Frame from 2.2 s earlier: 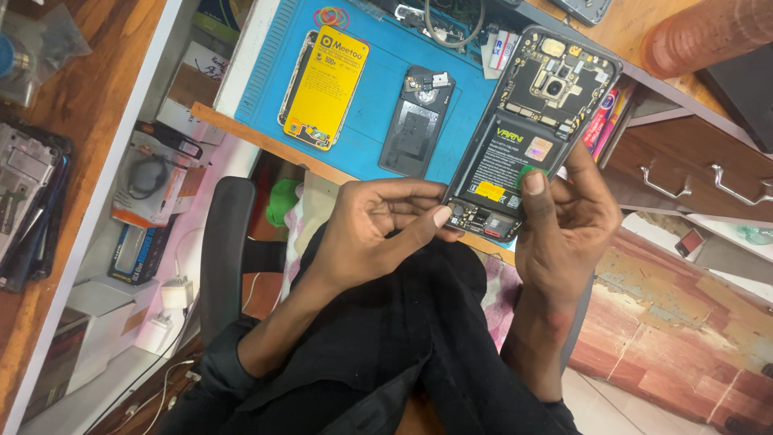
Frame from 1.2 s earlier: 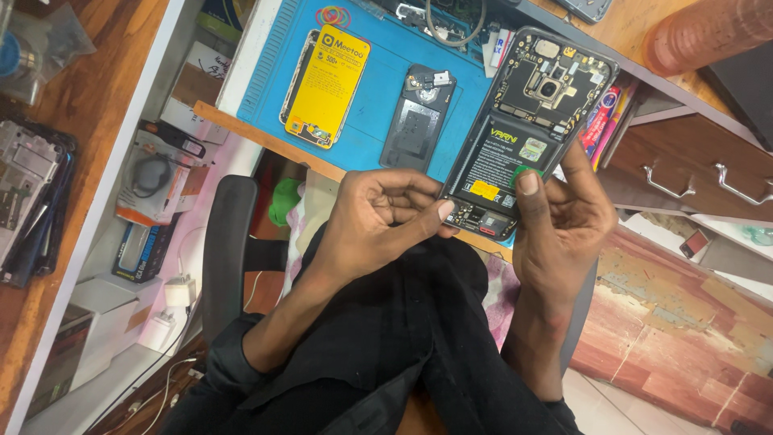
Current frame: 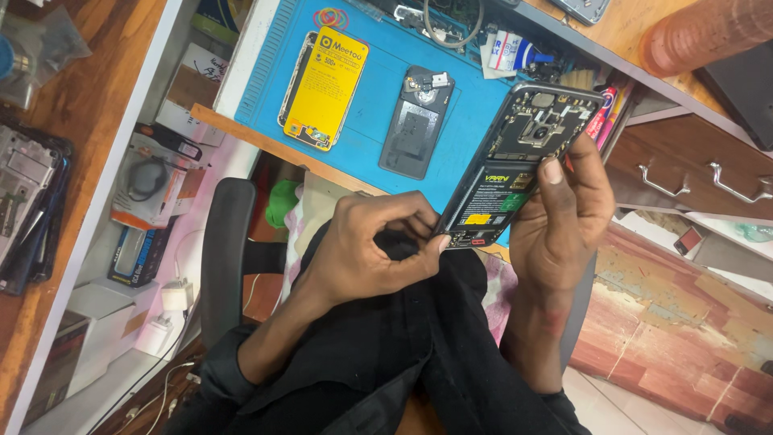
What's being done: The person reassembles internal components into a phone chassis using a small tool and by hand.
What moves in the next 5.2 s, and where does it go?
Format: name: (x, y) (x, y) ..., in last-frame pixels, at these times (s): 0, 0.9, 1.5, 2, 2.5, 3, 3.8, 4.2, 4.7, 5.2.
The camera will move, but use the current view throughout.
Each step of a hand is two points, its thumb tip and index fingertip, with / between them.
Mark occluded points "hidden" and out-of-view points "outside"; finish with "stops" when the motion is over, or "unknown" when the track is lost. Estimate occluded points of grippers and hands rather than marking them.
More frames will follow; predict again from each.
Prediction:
black smartphone with exposed battery and circuit board: (517, 169) (511, 175) (466, 256) (465, 260) (467, 238) (465, 240) (419, 191) (427, 200) stops
left hand: (443, 243)/(433, 233) (466, 263)/(443, 258) (456, 246)/(465, 241) (445, 235)/(455, 232) (450, 228)/(463, 190) (459, 241)/(484, 193) (432, 172)/(436, 165) (451, 199)/(442, 181) (456, 213)/(450, 190) (456, 207)/(451, 184)
right hand: (551, 163)/(553, 128) (547, 156)/(536, 122) (471, 205)/(442, 192) (465, 208)/(433, 192) (490, 226)/(434, 232) (481, 240)/(433, 242) (469, 208)/(464, 193) (469, 223)/(469, 212) (468, 227)/(469, 217) (467, 224)/(467, 211)

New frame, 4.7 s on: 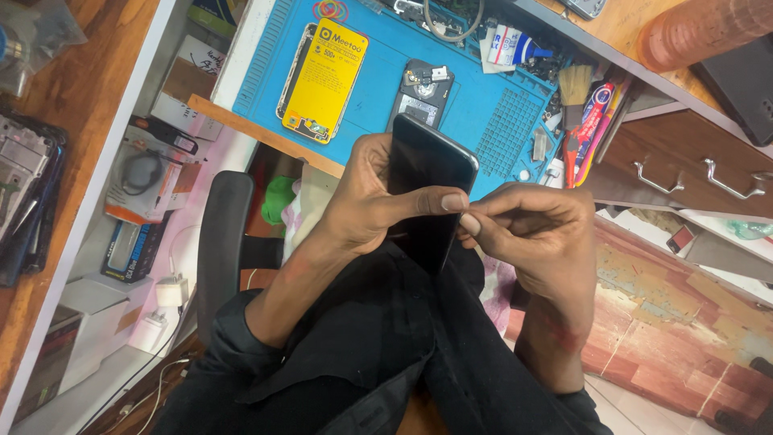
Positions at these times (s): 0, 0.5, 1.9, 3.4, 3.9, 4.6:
black smartphone with exposed battery and circuit board: (429, 193) (428, 194) (434, 205) (441, 203) stops
left hand: (456, 204)/(450, 182) (456, 198)/(451, 175) (465, 235)/(462, 196) (474, 233)/(473, 199) stops
right hand: (467, 220)/(469, 210) (467, 217)/(466, 204) (471, 237)/(474, 233) (475, 235)/(482, 235) stops

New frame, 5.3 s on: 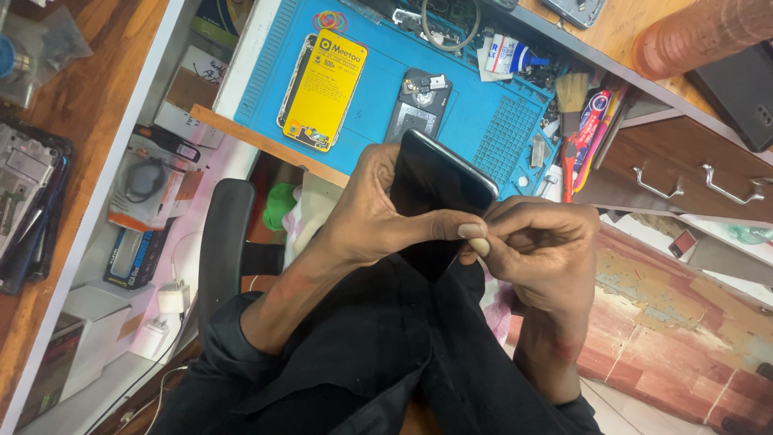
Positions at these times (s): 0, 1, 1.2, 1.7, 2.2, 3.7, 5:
left hand: (470, 235)/(469, 202) (469, 231)/(467, 199) (466, 227)/(462, 202) (465, 221)/(461, 196) (465, 217)/(459, 193) (472, 224)/(468, 201) (472, 222)/(469, 197)

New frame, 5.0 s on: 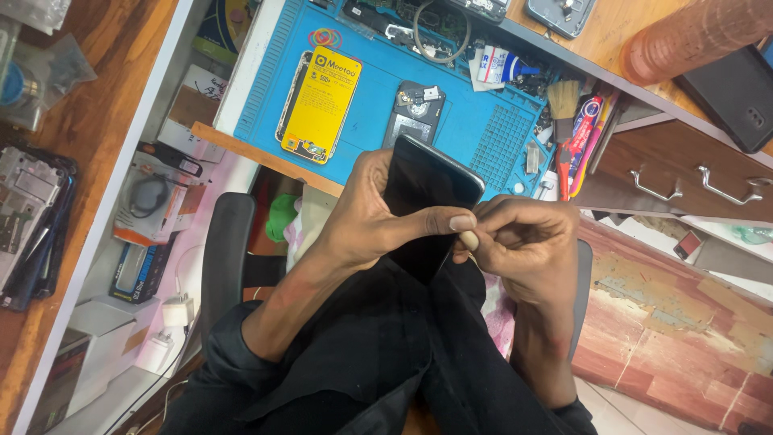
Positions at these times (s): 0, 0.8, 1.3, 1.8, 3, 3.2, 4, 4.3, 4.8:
black smartphone with exposed battery and circuit board: (429, 209) (430, 200) (421, 198) (425, 203) (413, 210) (424, 215) (469, 202) (469, 209) (429, 210)
left hand: (462, 225)/(460, 201) (466, 210)/(461, 189) (451, 195)/(444, 174) (450, 190)/(438, 164) (403, 175)/(439, 135) (423, 199)/(456, 157) (462, 243)/(436, 184) (486, 247)/(424, 135) (437, 201)/(401, 151)
right hand: (465, 232)/(469, 229) (466, 225)/(467, 221) (476, 213)/(470, 205) (546, 183)/(556, 176) (501, 226)/(476, 185) (443, 235)/(433, 182) (490, 173)/(444, 161) (506, 180)/(439, 168) (479, 226)/(471, 212)

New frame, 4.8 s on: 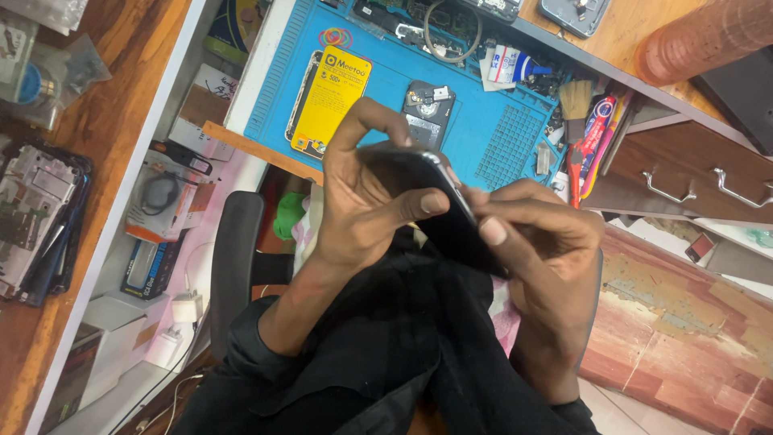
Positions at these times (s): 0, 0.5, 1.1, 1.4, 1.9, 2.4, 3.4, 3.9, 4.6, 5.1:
black smartphone with exposed battery and circuit board: (437, 210) (433, 206) (434, 208) (433, 206) (430, 202) (427, 203) (423, 197) (424, 198) (426, 198) (427, 188)
left hand: (445, 202)/(409, 152) (468, 199)/(457, 113) (471, 208)/(457, 106) (474, 206)/(460, 108) (470, 203)/(458, 106) (468, 199)/(459, 97) (467, 189)/(457, 104) (469, 188)/(457, 107) (476, 185)/(462, 111) (478, 173)/(460, 87)
right hand: (487, 227)/(479, 213) (483, 226)/(479, 214) (478, 226)/(477, 219) (478, 223)/(477, 218) (476, 220)/(474, 213) (473, 218)/(470, 214) (468, 209)/(468, 209) (468, 207)/(468, 206) (474, 206)/(471, 205) (483, 194)/(480, 195)

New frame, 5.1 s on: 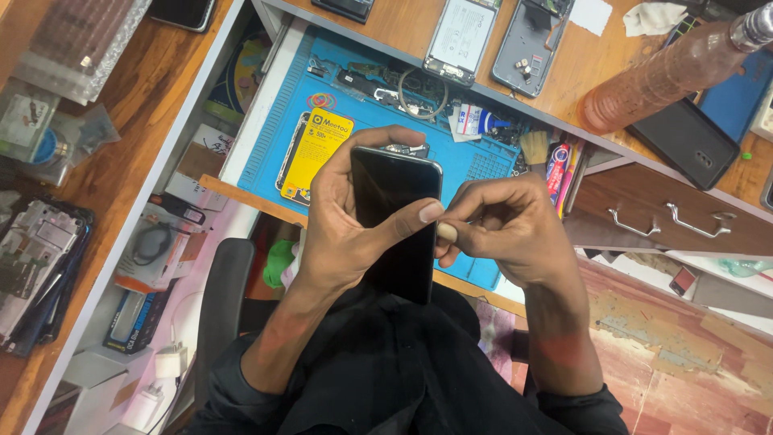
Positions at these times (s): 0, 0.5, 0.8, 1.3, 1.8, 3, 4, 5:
black smartphone with exposed battery and circuit board: (397, 225) (392, 220) (398, 224) (396, 224) (397, 223) (392, 231) (424, 225) (441, 237)
left hand: (436, 209)/(417, 140) (429, 201)/(412, 130) (435, 208)/(418, 141) (434, 207)/(419, 141) (433, 205)/(415, 141) (378, 189)/(399, 126) (417, 202)/(427, 188) (432, 207)/(439, 200)
right hand: (450, 228)/(446, 229) (439, 224)/(440, 226) (444, 226)/(444, 230) (443, 225)/(445, 229) (443, 223)/(443, 226) (409, 240)/(410, 218) (439, 235)/(447, 219) (462, 200)/(467, 232)

